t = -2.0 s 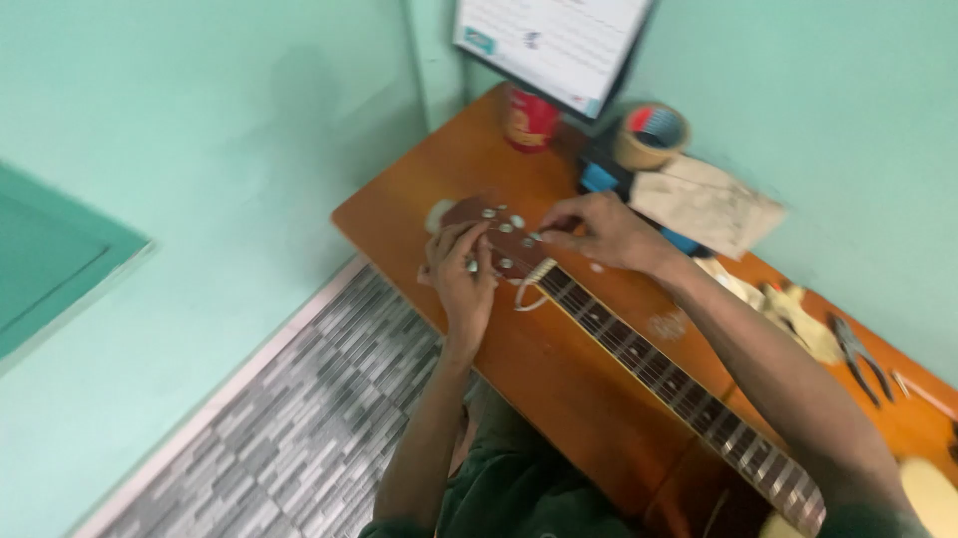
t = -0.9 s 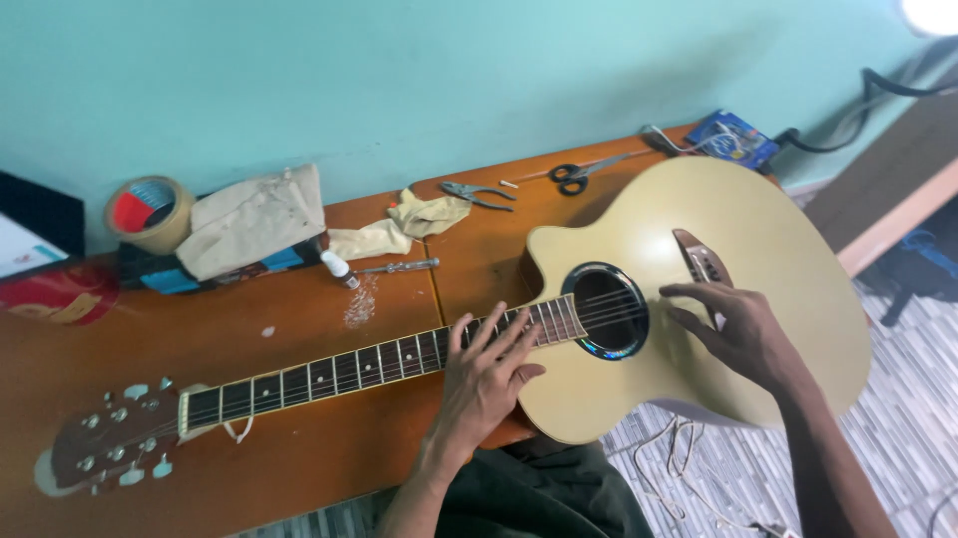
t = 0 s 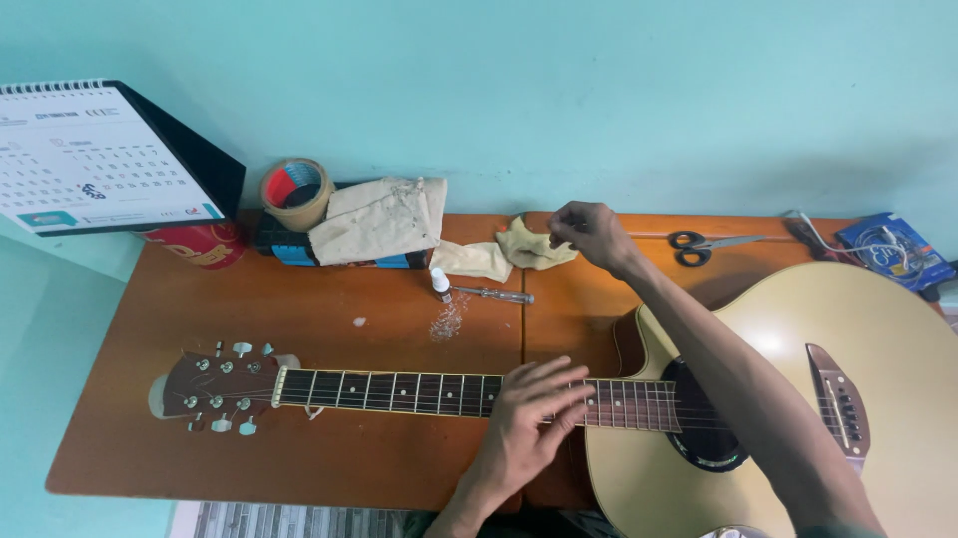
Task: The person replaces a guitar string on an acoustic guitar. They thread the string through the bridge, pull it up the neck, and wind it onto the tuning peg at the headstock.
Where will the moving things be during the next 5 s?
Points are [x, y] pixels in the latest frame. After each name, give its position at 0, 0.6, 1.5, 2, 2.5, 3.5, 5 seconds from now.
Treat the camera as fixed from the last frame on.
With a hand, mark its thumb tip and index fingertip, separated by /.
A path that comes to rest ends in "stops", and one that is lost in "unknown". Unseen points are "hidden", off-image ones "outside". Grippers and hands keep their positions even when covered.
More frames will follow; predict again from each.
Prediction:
thin metal guitar string: [554, 239] [594, 299] [537, 305] [557, 319] [546, 303] [598, 283] [831, 387]
small white bridge pin: [623, 241] [623, 241] [623, 241] [623, 241] [623, 241] [690, 211] [848, 384]
left hand: [585, 409]/[592, 386] [568, 313]/[566, 274] [524, 281]/[528, 251] [560, 308]/[457, 243] [542, 298]/[553, 302] [611, 279]/[615, 272] [848, 388]/[875, 379]
right hand: [551, 225]/[552, 232] [596, 303]/[593, 304] [563, 389]/[566, 332] [569, 321]/[578, 325] [560, 319]/[550, 305] [668, 222]/[662, 216] [874, 403]/[853, 396]

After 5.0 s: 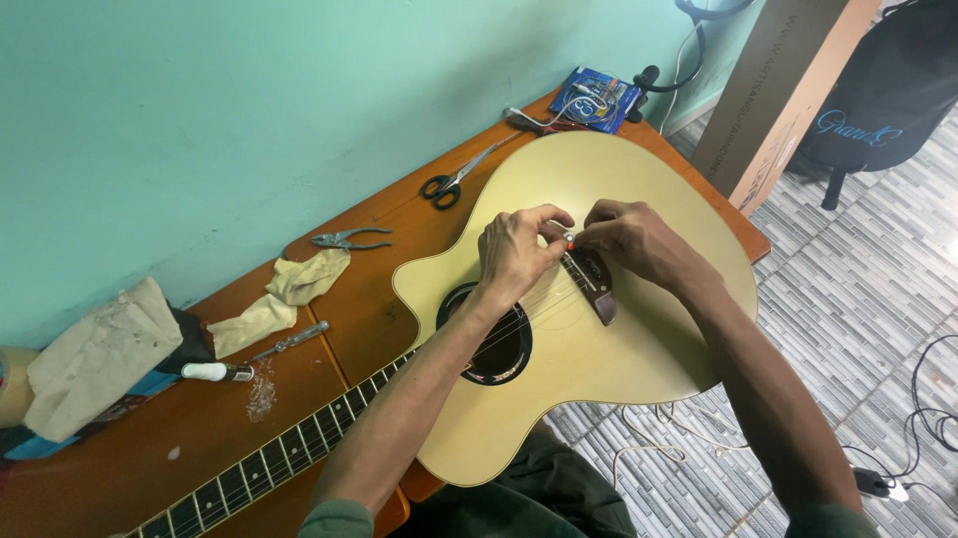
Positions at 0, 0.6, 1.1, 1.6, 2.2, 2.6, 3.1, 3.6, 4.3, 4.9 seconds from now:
small white bridge pin: [572, 236] [579, 237] [575, 237] [575, 238] [590, 231] [578, 235] [575, 236] [571, 239] hidden hidden
left hand: [558, 245]/[571, 225] [561, 241]/[573, 222] [559, 246]/[572, 226] [560, 246]/[576, 227] [564, 247]/[577, 213] [564, 245]/[574, 196] [565, 245]/[575, 198] [557, 240]/[566, 210] [547, 235]/[561, 205] [540, 232]/[545, 197]
right hand: [592, 241]/[575, 245] [590, 237]/[582, 234] [595, 238]/[583, 236] [599, 240]/[582, 248] [589, 232]/[590, 216] [583, 237]/[583, 232] [588, 236]/[582, 245] [587, 239]/[573, 240] [580, 244]/[572, 235] [571, 229]/[560, 221]

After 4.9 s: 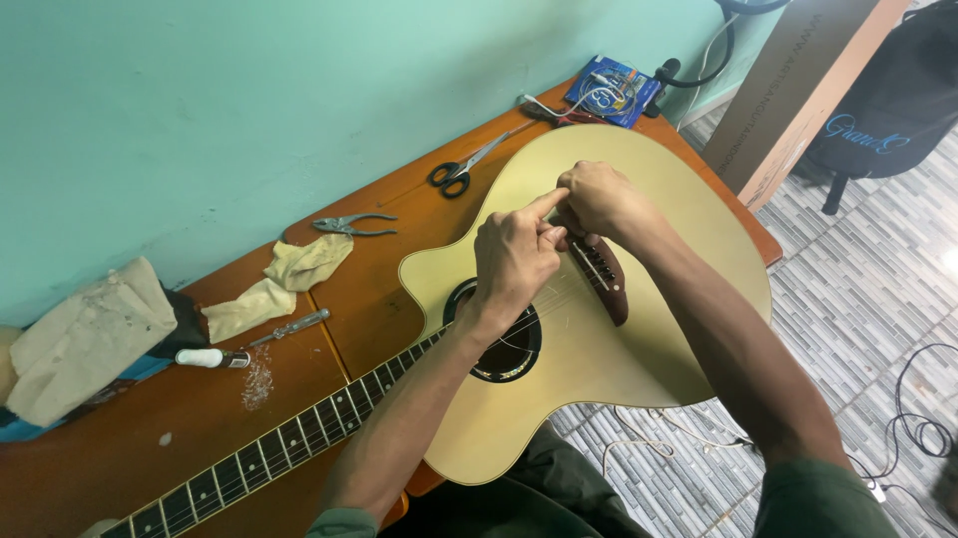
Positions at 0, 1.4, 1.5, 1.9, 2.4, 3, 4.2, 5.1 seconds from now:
thin metal guitar string: [561, 247] [54, 415] [13, 453] outside outside outside outside outside
left hand: [560, 229]/[566, 192] [39, 445]/[61, 443] [18, 464]/[26, 450] outside outside outside outside outside
right hand: [584, 225]/[573, 216] [26, 415]/[80, 420] outside/[28, 460] outside outside outside outside outside

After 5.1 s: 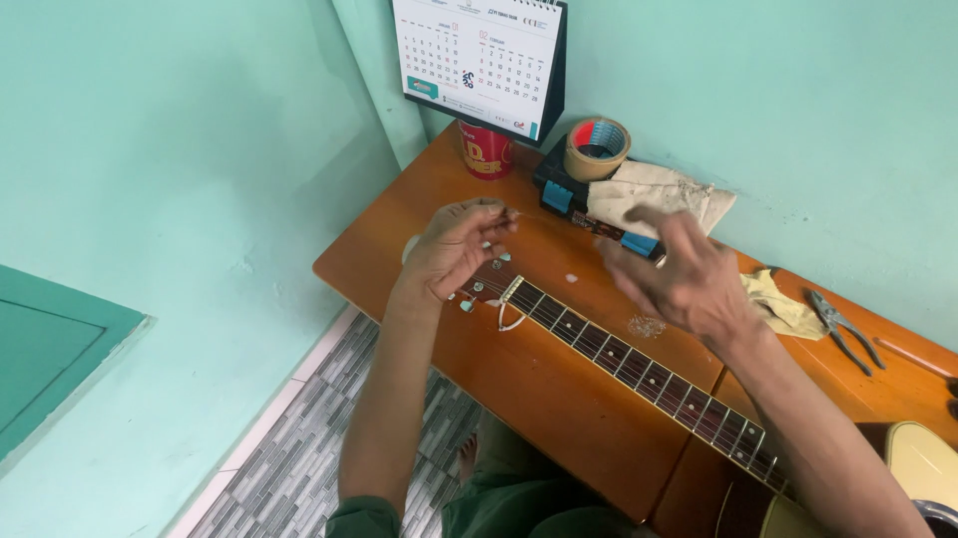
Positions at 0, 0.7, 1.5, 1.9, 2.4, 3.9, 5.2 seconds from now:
thin metal guitar string: [576, 233] [580, 269] [547, 237] [559, 235] [553, 254] [458, 203] [461, 214]
left hand: [497, 212]/[503, 209] [482, 202]/[487, 200] [490, 190]/[492, 190] [493, 189]/[491, 189] [494, 195]/[486, 183] [401, 194]/[386, 186] [434, 199]/[412, 172]
right hand: [618, 260]/[607, 241] [511, 178]/[504, 208] [562, 311]/[554, 317] [587, 271]/[579, 280] [595, 320]/[581, 333] [448, 201]/[454, 217] [464, 230]/[454, 189]

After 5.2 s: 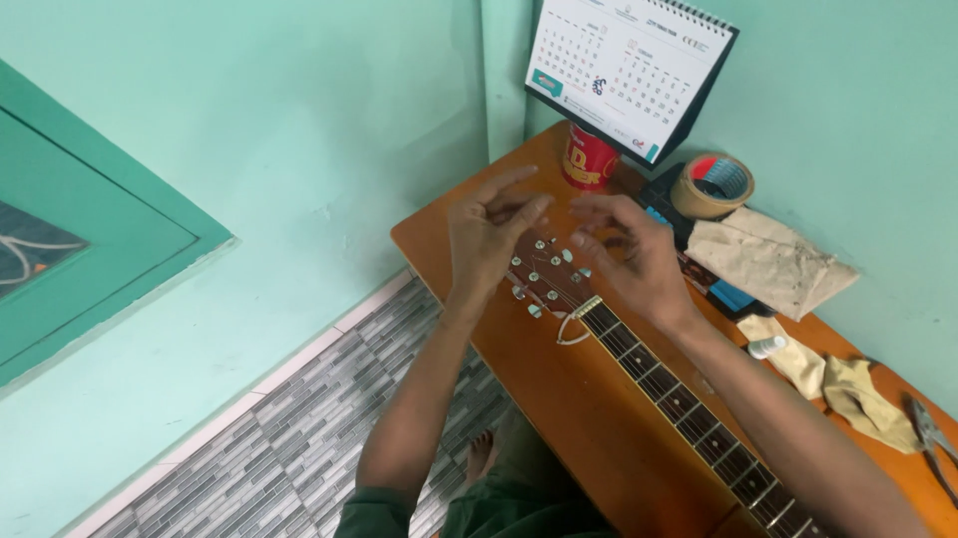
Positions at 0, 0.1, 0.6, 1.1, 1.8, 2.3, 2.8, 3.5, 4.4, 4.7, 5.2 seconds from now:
thin metal guitar string: [572, 221] [583, 226] [604, 259] [604, 301] [588, 291] [591, 291] [580, 305] [582, 302] [583, 282] [581, 280] [586, 269]
left hand: [551, 200]/[534, 167] [563, 219]/[545, 184] [566, 272]/[577, 257] [577, 322]/[583, 308] [565, 283]/[570, 287] [575, 290]/[572, 288] [566, 287]/[569, 288] [574, 286]/[573, 286] [567, 277]/[571, 283] [569, 276]/[570, 279] [573, 270]/[568, 263]
right hand: [571, 237]/[573, 195] [598, 227]/[589, 195] [612, 244]/[611, 234] [595, 282]/[583, 254] [567, 284]/[582, 243] [572, 280]/[581, 249] [597, 256]/[596, 249] [597, 262]/[591, 253] [589, 276]/[573, 255] [590, 275]/[575, 252] [607, 240]/[596, 216]

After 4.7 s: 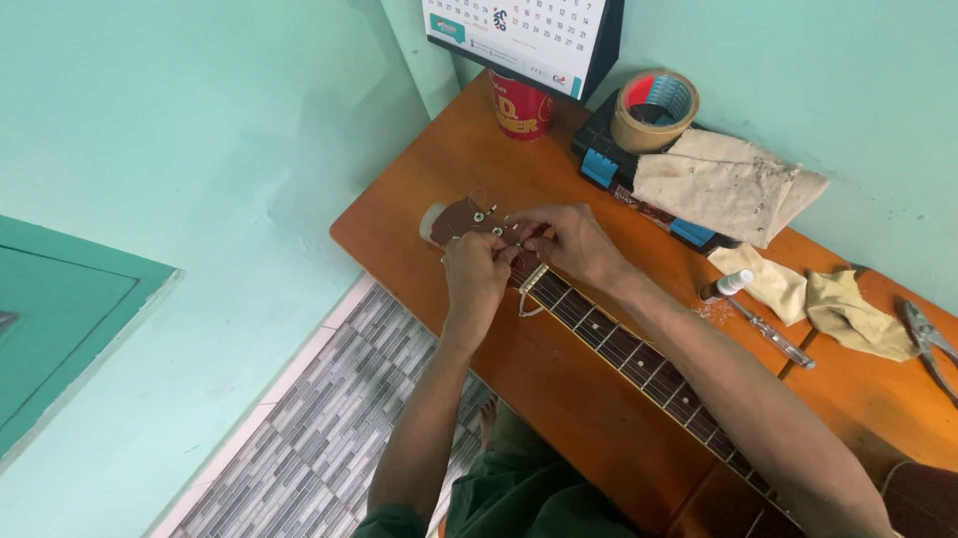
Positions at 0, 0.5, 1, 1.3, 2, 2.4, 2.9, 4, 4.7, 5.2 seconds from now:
thin metal guitar string: [522, 251] [523, 239] [537, 230] [536, 229] [538, 267] [548, 245] [626, 340] [871, 480] [810, 447] [651, 358]
left hand: [511, 249]/[513, 251] [505, 246]/[502, 237] [514, 246]/[523, 235] [535, 227]/[537, 226] [509, 172]/[520, 171] [505, 170]/[518, 167] [507, 168]/[518, 167] [522, 176]/[524, 179] [544, 176]/[549, 176] [536, 170]/[546, 168]
right hand: [530, 244]/[509, 223] [544, 201]/[524, 178] [585, 160]/[571, 140] [612, 122]/[590, 100] [531, 267]/[541, 264] [547, 234]/[547, 246] [626, 341]/[628, 343] outside outside [664, 374]/[649, 373]

